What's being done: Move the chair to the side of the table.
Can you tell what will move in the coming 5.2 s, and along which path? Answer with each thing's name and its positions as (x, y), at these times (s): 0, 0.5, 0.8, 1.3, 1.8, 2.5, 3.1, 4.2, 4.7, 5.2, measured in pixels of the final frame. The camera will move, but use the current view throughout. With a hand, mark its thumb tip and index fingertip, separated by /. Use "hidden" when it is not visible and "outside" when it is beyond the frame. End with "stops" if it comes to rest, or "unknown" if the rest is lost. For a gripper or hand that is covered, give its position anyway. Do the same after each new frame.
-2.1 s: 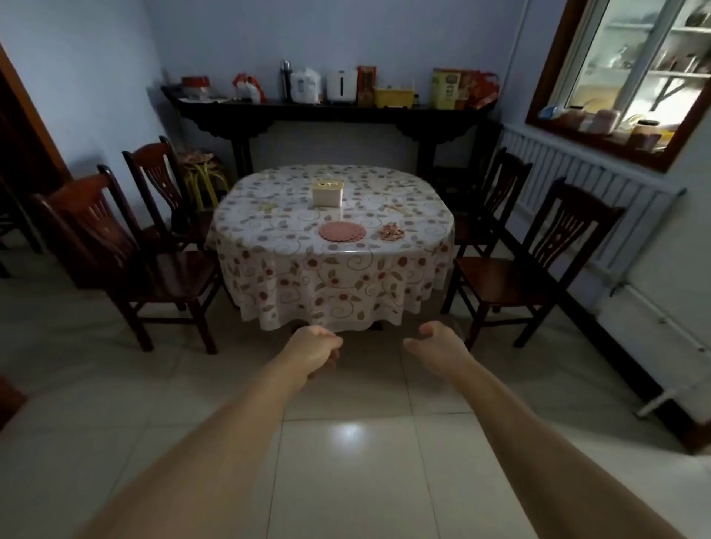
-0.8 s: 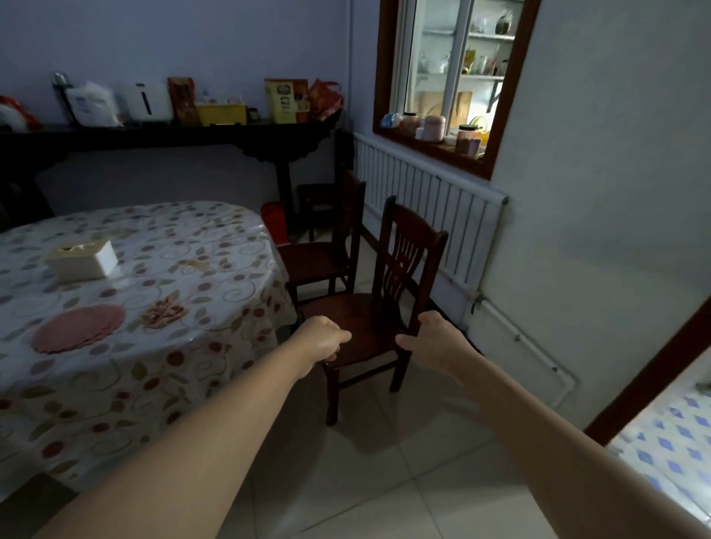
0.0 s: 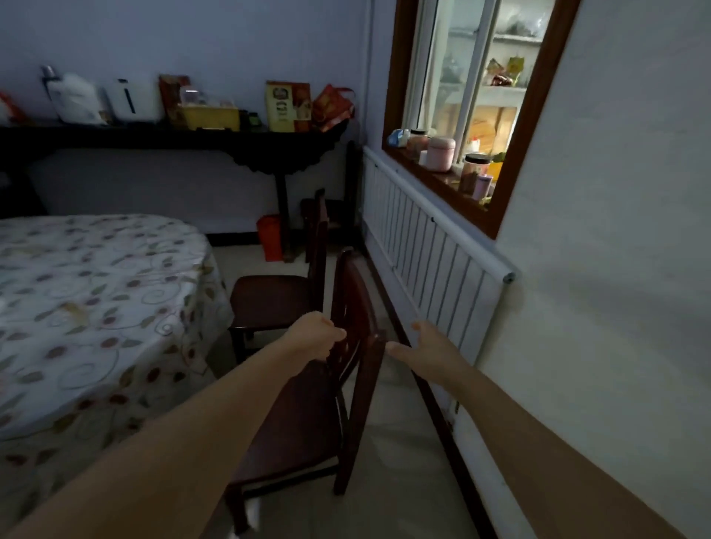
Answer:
dark wooden chair: (328, 389) (328, 389) (328, 392) (321, 379) (281, 377) (202, 377) (180, 358) (195, 342) (186, 343) (183, 340)
left hand: (342, 328)/(335, 331) (369, 299)/(366, 299) (372, 304)/(356, 304) (365, 315)/(355, 311) (281, 308)/(276, 303) (181, 296)/(155, 290) (153, 290)/(131, 283) (190, 311)/(175, 297) (179, 310)/(165, 297) (177, 313)/(160, 298)
right hand: (388, 339)/(415, 321) (387, 291)/(394, 269) (381, 290)/(369, 270) (366, 286)/(346, 275) (290, 269)/(274, 262) (198, 270)/(174, 257) (175, 268)/(161, 259) (202, 283)/(185, 270) (193, 280)/(180, 269) (190, 281)/(177, 270)

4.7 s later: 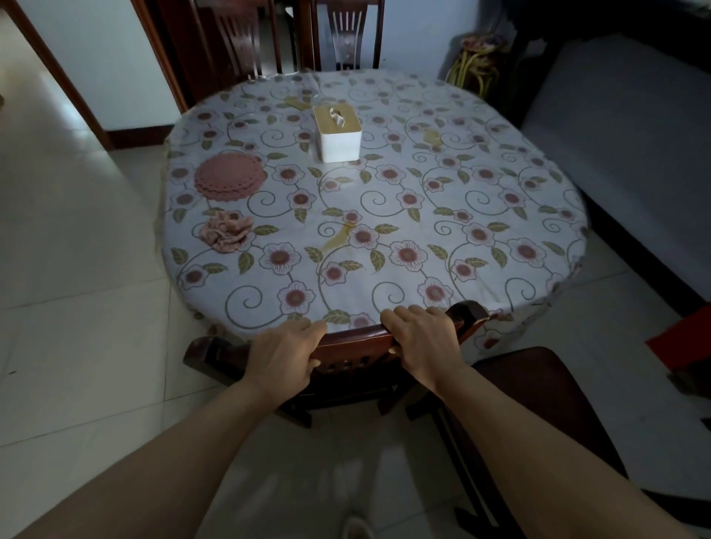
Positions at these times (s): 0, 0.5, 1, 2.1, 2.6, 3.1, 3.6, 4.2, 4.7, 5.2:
dark wooden chair: (544, 417) (544, 417) (544, 417) (544, 417) outside outside outside (670, 309) (619, 283) (593, 310)
left hand: (308, 376)/(310, 347) (304, 375)/(308, 341) (314, 351)/(321, 313) outside outside outside outside/(698, 334) (614, 259)/(630, 226) (581, 276)/(581, 249) (553, 340)/(569, 311)
right hand: (393, 355)/(392, 329) (390, 350)/(389, 325) (389, 358)/(385, 297) outside outside outside outside (675, 256)/(677, 217) (632, 257)/(626, 232) (631, 316)/(628, 290)

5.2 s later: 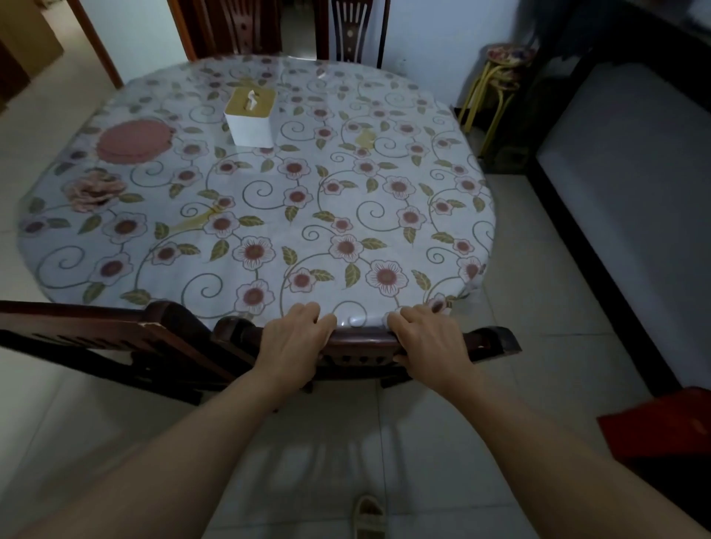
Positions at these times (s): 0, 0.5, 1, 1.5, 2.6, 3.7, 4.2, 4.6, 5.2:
dark wooden chair: (362, 353) (377, 346) (379, 345) (376, 348) (371, 346) (378, 353) stops
left hand: (294, 375)/(312, 346) (331, 327)/(339, 314) (342, 318)/(347, 304) (340, 320)/(344, 308) (332, 322)/(333, 307) (397, 297)/(385, 257) (558, 245)/(531, 201) (584, 180)/(556, 149) (560, 64)/(538, 49)
right hand: (407, 372)/(401, 340) (433, 350)/(421, 324) (427, 317)/(419, 302) (429, 327)/(419, 309) (443, 322)/(435, 309) (460, 345)/(481, 262) (616, 282)/(620, 220) (631, 200)/(633, 148) (582, 81)/(582, 45)

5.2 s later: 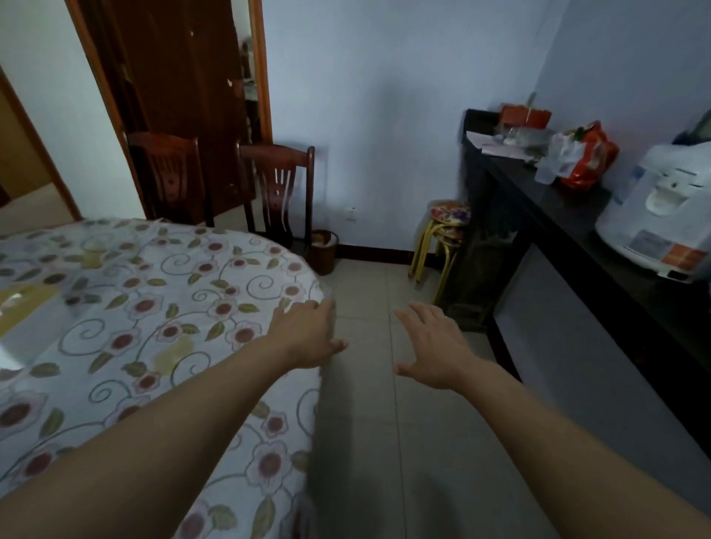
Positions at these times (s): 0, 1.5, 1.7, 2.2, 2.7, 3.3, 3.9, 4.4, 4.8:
dark wooden chair with one sticker: (278, 200) (278, 200) (278, 200) (286, 198) (281, 206) (264, 213) (245, 232) (244, 240) (247, 255)
left hand: (348, 339)/(332, 304) (339, 143)/(326, 141) (328, 141)/(315, 141) (298, 144)/(285, 149) (293, 155)/(283, 155) (270, 157)/(259, 158) (253, 172)/(247, 171) (251, 178)/(248, 173) (265, 199)/(259, 193)
right hand: (388, 363)/(396, 303) (353, 146)/(344, 132) (337, 140)/(327, 129) (303, 140)/(289, 133) (278, 147)/(266, 144) (251, 152)/(238, 141) (228, 165)/(220, 160) (227, 174)/(220, 171) (233, 190)/(230, 190)

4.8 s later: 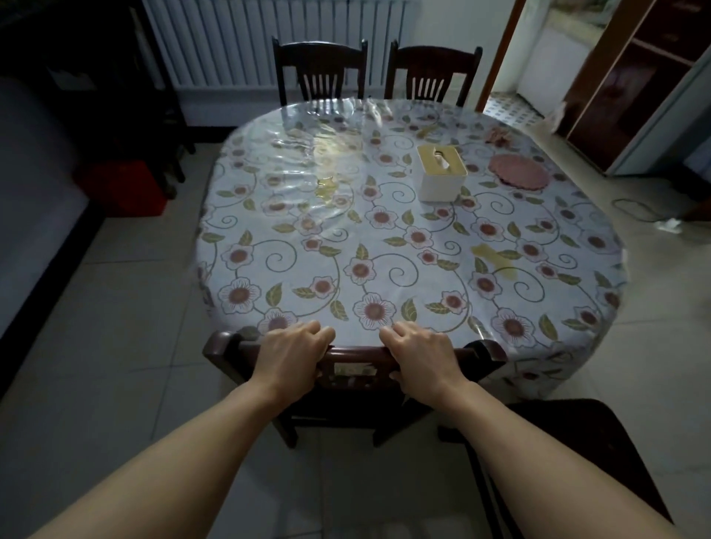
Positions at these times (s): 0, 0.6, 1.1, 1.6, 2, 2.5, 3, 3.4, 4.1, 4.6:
dark wooden chair with one sticker: (353, 383) (351, 386) (351, 380) (350, 382) (325, 383) (366, 381) stops
dark wooden chair with two stickers: (572, 456) (572, 456) (572, 456) (572, 456) (572, 456) (572, 456) outside outside outside outside
left hand: (311, 379)/(319, 355) (298, 380)/(306, 356) (305, 371)/(310, 346) (322, 360)/(323, 325) (405, 403)/(409, 345) outside/(696, 508) outside outside outside outside
right hand: (390, 364)/(382, 334) (401, 378)/(388, 355) (403, 370)/(391, 350) (385, 363)/(379, 308) (451, 419)/(472, 347) outside outside outside outside outside

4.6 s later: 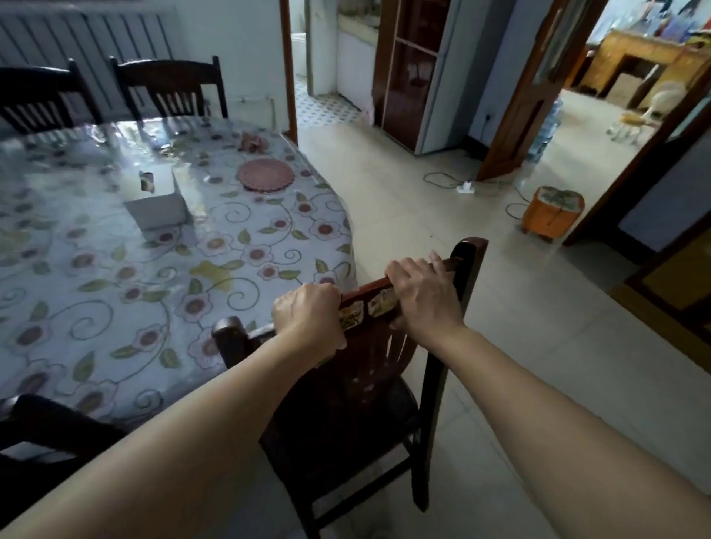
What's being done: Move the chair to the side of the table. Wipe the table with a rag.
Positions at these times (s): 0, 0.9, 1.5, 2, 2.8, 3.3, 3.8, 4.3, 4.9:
dark wooden chair with two stickers: (361, 383) (297, 358) (293, 380) (277, 395) (284, 378) (283, 369) (280, 381) (280, 381) hidden
left hand: (342, 334)/(334, 303) (272, 319)/(262, 296) (251, 361)/(244, 339) (213, 415)/(216, 378) (216, 359)/(220, 332) (251, 355)/(221, 311) (322, 283)/(291, 243) (391, 198)/(362, 168) (334, 129)/(307, 108)
right hand: (394, 310)/(393, 277) (315, 304)/(302, 272) (313, 351)/(296, 325) (298, 354)/(275, 343) (303, 339)/(274, 319) (294, 363)/(280, 300) (346, 294)/(335, 239) (421, 199)/(406, 158) (360, 122)/(345, 91)

